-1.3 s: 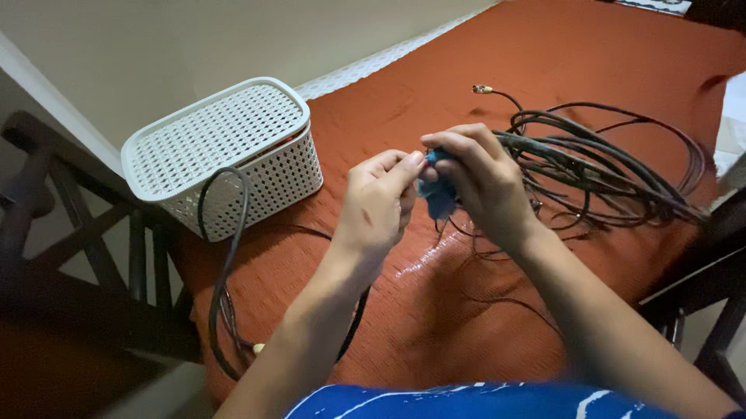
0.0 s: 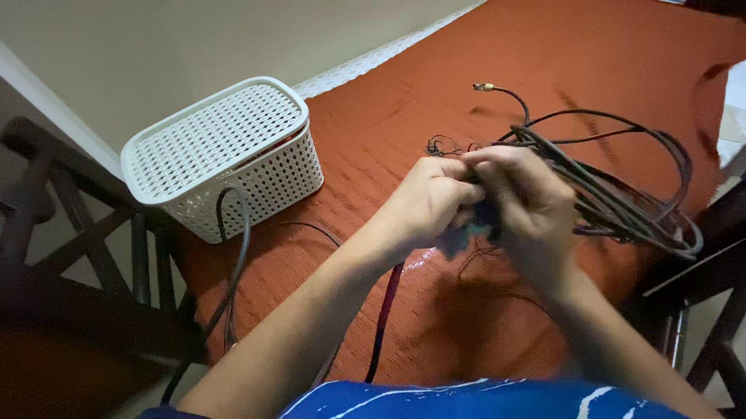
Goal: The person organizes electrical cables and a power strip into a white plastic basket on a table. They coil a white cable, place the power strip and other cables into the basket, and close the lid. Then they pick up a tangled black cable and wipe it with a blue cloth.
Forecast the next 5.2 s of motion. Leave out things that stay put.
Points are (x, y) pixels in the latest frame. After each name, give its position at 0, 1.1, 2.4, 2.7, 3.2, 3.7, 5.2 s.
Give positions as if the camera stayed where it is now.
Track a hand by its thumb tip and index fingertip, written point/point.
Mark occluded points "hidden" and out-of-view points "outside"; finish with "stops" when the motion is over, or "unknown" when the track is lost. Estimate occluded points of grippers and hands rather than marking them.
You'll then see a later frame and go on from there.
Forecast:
blue cloth: (469, 227) (475, 225) (624, 90) (535, 141) (559, 258) (558, 205) (666, 124)
long thick black cable with red tape: (565, 177) (573, 184) (464, 93) (456, 99) (461, 96) (466, 101) (378, 98)
left hand: (481, 189)/(482, 203) (496, 183)/(483, 202) (313, 28)/(329, 65) (327, 45)/(344, 76) (336, 37)/(355, 69) (327, 37)/(349, 70) (76, 10)/(133, 42)
right hand: (492, 163)/(481, 157) (507, 164)/(502, 153) (713, 64)/(701, 77) (562, 134)/(574, 128) (517, 169)/(511, 141) (534, 117)/(558, 99) (694, 36)/(702, 44)

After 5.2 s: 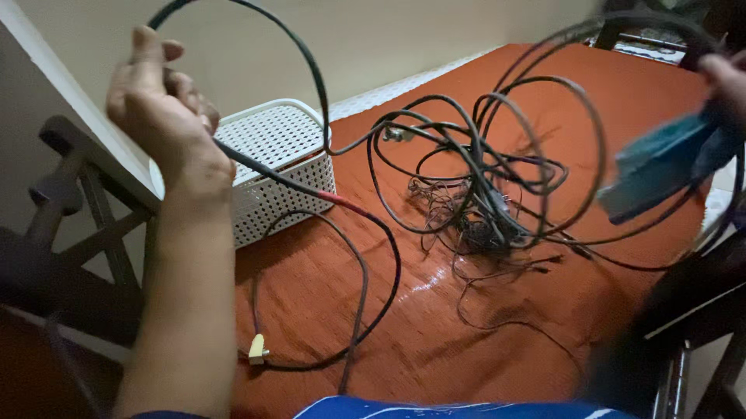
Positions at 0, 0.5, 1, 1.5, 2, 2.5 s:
blue cloth: (667, 163) (693, 88) (529, 95) (456, 149) (502, 138) (541, 105)
long thick black cable with red tape: (396, 122) (414, 116) (428, 178) (400, 188) (468, 68) (474, 57)
left hand: (140, 29)/(184, 60) (265, 24)/(289, 55) (403, 29)/(420, 63) (394, 41)/(407, 74) (411, 62)/(406, 108) (427, 104)/(425, 143)
right hand: (692, 84)/(700, 91) (592, 4)/(601, 8) (407, 13)/outside (402, 98)/(404, 20) (500, 88)/(514, 52) (525, 65)/(568, 23)

